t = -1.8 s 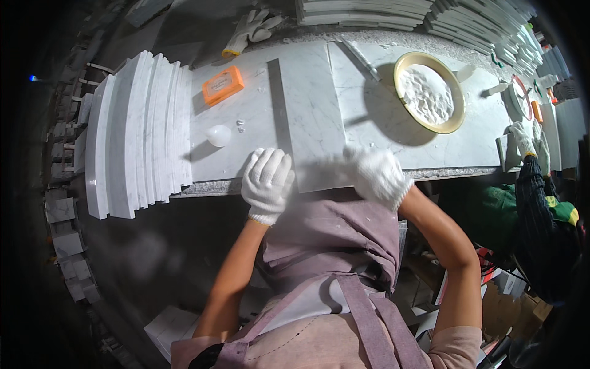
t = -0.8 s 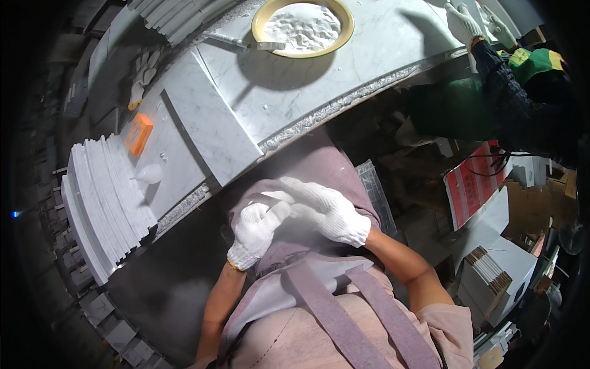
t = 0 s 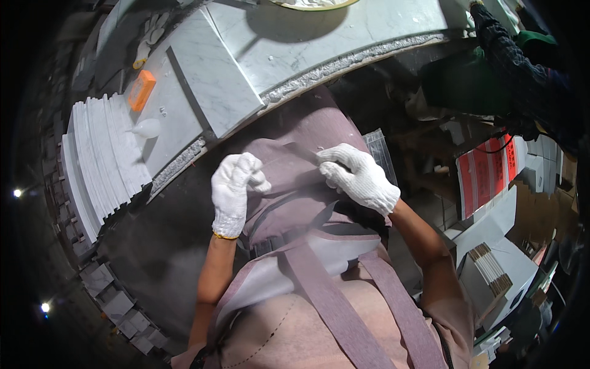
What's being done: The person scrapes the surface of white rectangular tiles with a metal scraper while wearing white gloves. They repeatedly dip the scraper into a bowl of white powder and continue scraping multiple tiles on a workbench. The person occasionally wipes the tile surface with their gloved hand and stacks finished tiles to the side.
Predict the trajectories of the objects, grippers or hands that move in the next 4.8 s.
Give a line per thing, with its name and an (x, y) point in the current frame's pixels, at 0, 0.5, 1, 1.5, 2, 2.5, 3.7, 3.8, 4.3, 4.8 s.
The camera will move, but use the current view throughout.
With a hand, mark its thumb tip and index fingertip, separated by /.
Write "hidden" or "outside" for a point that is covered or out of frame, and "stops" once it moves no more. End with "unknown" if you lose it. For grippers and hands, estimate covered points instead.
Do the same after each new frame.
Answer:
flat metal scraper blade: (305, 153) (299, 158) (320, 100) (343, 40) outside outside outside stops
left hand: (249, 158)/(255, 162) (312, 165)/(312, 168) (304, 157)/(306, 151) (281, 170)/(287, 170) (299, 160)/(305, 154) (279, 152)/(278, 145) (244, 210)/(240, 211) (247, 212)/(244, 214) (265, 220)/(265, 223) (268, 204)/(268, 206)
right hand: (320, 164)/(316, 157) (318, 167)/(329, 173) (320, 162)/(327, 163) (329, 166)/(333, 164) (391, 7)/outside outside (340, 104)/(339, 106) (328, 104)/(330, 109) (317, 96)/(326, 101) (300, 87)/(304, 96)

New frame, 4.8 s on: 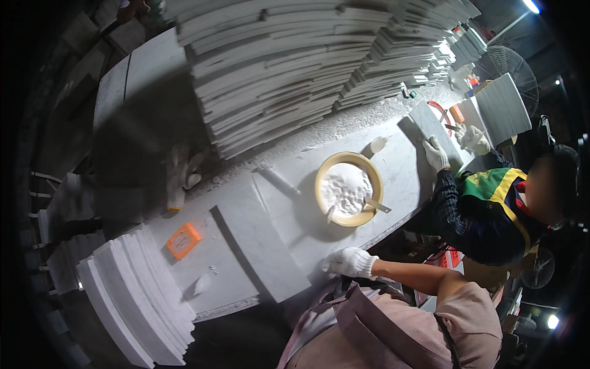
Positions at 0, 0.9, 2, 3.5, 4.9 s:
wooden stool with gray padded seat: hidden (336, 346) (326, 334) (336, 322) (323, 332)
left hand: (269, 313)/(266, 313) (304, 339)/(302, 340) (323, 356)/(322, 356) (329, 360)/(328, 363) (325, 354)/(323, 354)
right hand: (328, 268)/(326, 268) (337, 265)/(330, 261) (274, 291)/(278, 284) (261, 259)/(260, 254) (260, 264)/(260, 260)

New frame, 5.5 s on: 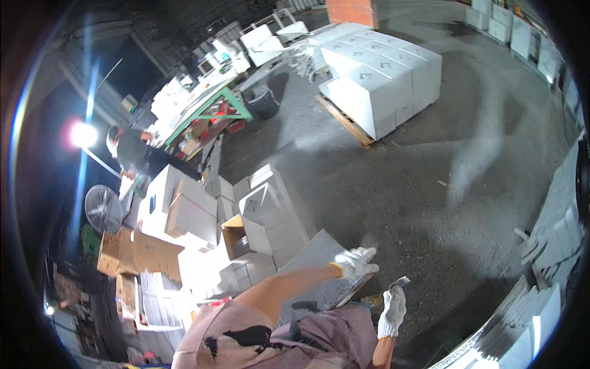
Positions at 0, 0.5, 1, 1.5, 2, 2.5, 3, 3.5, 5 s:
short worn scraper with rounded end: (400, 282) (392, 321) (378, 365) outside outside outside outside outside outside
wooden stool with gray padded seat: (318, 272) (318, 272) (326, 273) (333, 273) (339, 273) (370, 282) (400, 291) hidden hidden
left hand: (368, 271)/(369, 260) (404, 353)/(411, 348) outside outside (337, 290)/(345, 287) (340, 297)/(344, 293) (375, 318)/(376, 313) (412, 318)/(412, 313) outside
right hand: (398, 293)/(397, 287) (395, 360)/(397, 352) outside outside outside outside outside outside outside

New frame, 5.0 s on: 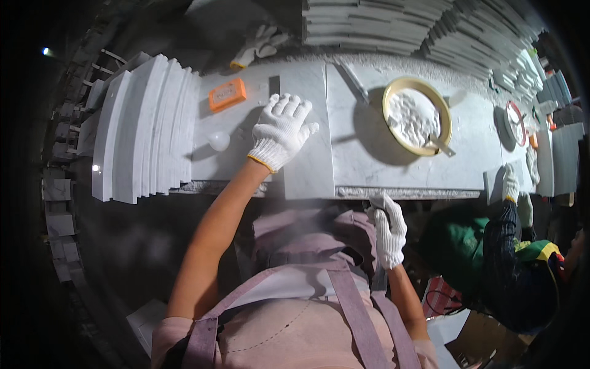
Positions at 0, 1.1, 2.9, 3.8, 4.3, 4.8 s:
flat metal scraper blade: (442, 147) (442, 147) (414, 144) (370, 158) (314, 124) (331, 120)
short worn scraper with rounded end: (378, 199) (347, 205) (263, 152) (264, 127) (265, 102) (265, 102)
left hand: (313, 127)/(306, 106) (310, 151)/(302, 134) (269, 158)/(263, 147) (267, 135)/(261, 124) (272, 140)/(256, 120) (252, 175)/(228, 165)
right hand: (379, 212)/(380, 196) (348, 221)/(352, 200) (426, 153)/(427, 145) (389, 167)/(388, 161) (329, 132)/(332, 124) (345, 137)/(352, 124)

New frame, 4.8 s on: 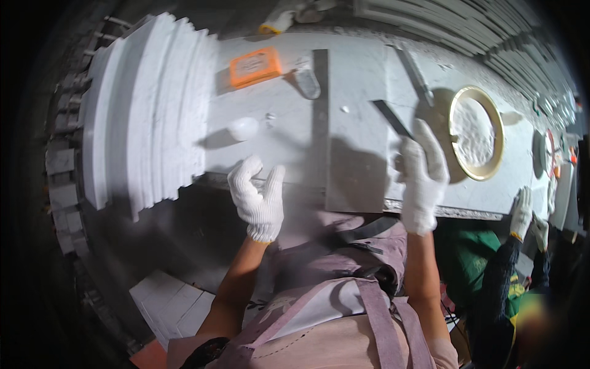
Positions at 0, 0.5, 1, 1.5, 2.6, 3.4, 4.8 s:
flat metal scraper blade: (392, 119) (385, 202) (404, 147) (363, 123) (354, 126) (346, 103) (393, 145)
small translucent squeeze bottle: (243, 128) (238, 126) (265, 131) (275, 124) (278, 124) (281, 127) (300, 106)
left hand: (281, 170)/(253, 157) (253, 126)/(232, 123) (281, 135)/(261, 121) (295, 130)/(273, 115) (296, 132)/(276, 117) (294, 129)/(272, 117) (285, 113)/(292, 92)
right hand: (407, 145)/(412, 127) (370, 223)/(360, 215) (402, 174)/(399, 149) (372, 146)/(370, 119) (362, 152)/(358, 127) (356, 135)/(352, 109) (386, 173)/(395, 149)

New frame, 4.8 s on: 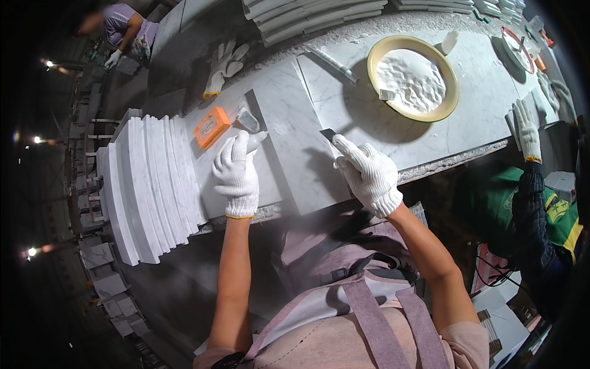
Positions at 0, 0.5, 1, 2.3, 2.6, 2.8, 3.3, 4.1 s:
flat metal scraper blade: (330, 136) (330, 137) (329, 137) (349, 146) (371, 194) (366, 194) (371, 197) (348, 204)
small translucent squeeze bottle: (251, 142) (250, 143) (254, 142) (218, 154) (214, 155) (216, 154) (219, 150) (217, 155)
left hand: (249, 152)/(242, 134) (249, 150)/(246, 133) (250, 148)/(247, 132) (230, 154)/(213, 148) (227, 153)/(210, 151) (227, 151)/(208, 149) (231, 153)/(205, 152) (297, 132)/(274, 102)
right hand: (344, 162)/(337, 138) (341, 164)/(334, 138) (344, 162)/(337, 138) (363, 173)/(358, 142) (380, 216)/(372, 190) (372, 212)/(366, 201) (373, 205)/(366, 201) (349, 214)/(347, 211)

